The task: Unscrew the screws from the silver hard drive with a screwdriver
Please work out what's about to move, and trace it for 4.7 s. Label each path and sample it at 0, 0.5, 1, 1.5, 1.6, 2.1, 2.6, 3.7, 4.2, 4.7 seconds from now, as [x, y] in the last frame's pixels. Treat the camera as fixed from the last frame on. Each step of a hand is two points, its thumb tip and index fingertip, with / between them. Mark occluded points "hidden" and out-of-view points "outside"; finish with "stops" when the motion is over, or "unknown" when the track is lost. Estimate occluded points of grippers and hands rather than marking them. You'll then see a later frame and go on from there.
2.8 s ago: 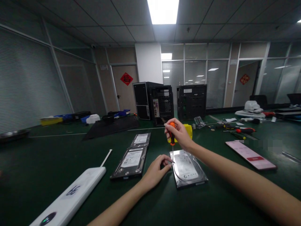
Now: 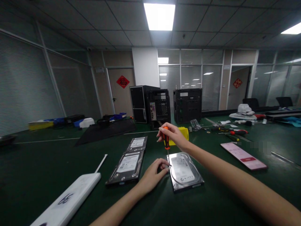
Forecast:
right hand: [163, 130]/[161, 132] [169, 127]/[161, 128] [165, 130]/[165, 130] [166, 127]/[162, 130] [166, 127]/[163, 131] [162, 131]/[163, 131] [163, 128]/[163, 131] stops

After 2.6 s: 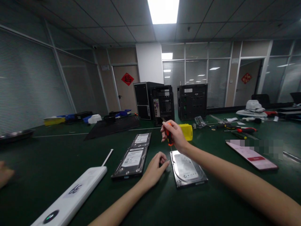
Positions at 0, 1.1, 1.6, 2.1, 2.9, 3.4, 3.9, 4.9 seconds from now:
right hand: [166, 124]/[165, 128] [168, 124]/[168, 127] [168, 123]/[166, 126] [166, 125]/[166, 128] [169, 123]/[166, 128] [170, 122]/[166, 126] stops

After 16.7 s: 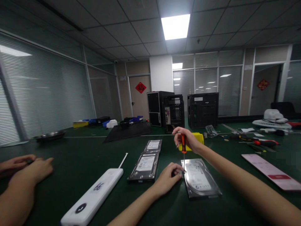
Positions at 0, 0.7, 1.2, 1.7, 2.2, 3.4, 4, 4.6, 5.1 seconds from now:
orange and black screwdriver: [184, 149] [182, 149] [183, 152] [183, 155] [184, 150] stops
left hand: [181, 176]/[185, 171] [180, 177]/[184, 170] [181, 182]/[185, 175] [182, 183]/[185, 177] [182, 180]/[185, 173] [183, 175]/[185, 171] stops
right hand: [180, 131]/[174, 134] [177, 130]/[175, 139] [178, 134]/[179, 144] [177, 136]/[172, 140] [181, 134]/[179, 141] [179, 142]/[178, 141] [178, 136]/[182, 140] [181, 135]/[180, 136] [181, 135]/[181, 140]

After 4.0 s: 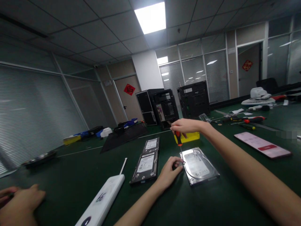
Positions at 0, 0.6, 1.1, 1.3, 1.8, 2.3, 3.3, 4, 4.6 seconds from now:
right hand: [171, 132]/[176, 135] [173, 130]/[174, 131] [173, 130]/[175, 135] [172, 132]/[174, 137] [172, 133]/[176, 138] [170, 134]/[174, 135] [170, 132]/[171, 133] [169, 134]/[176, 132] [170, 127]/[168, 133]

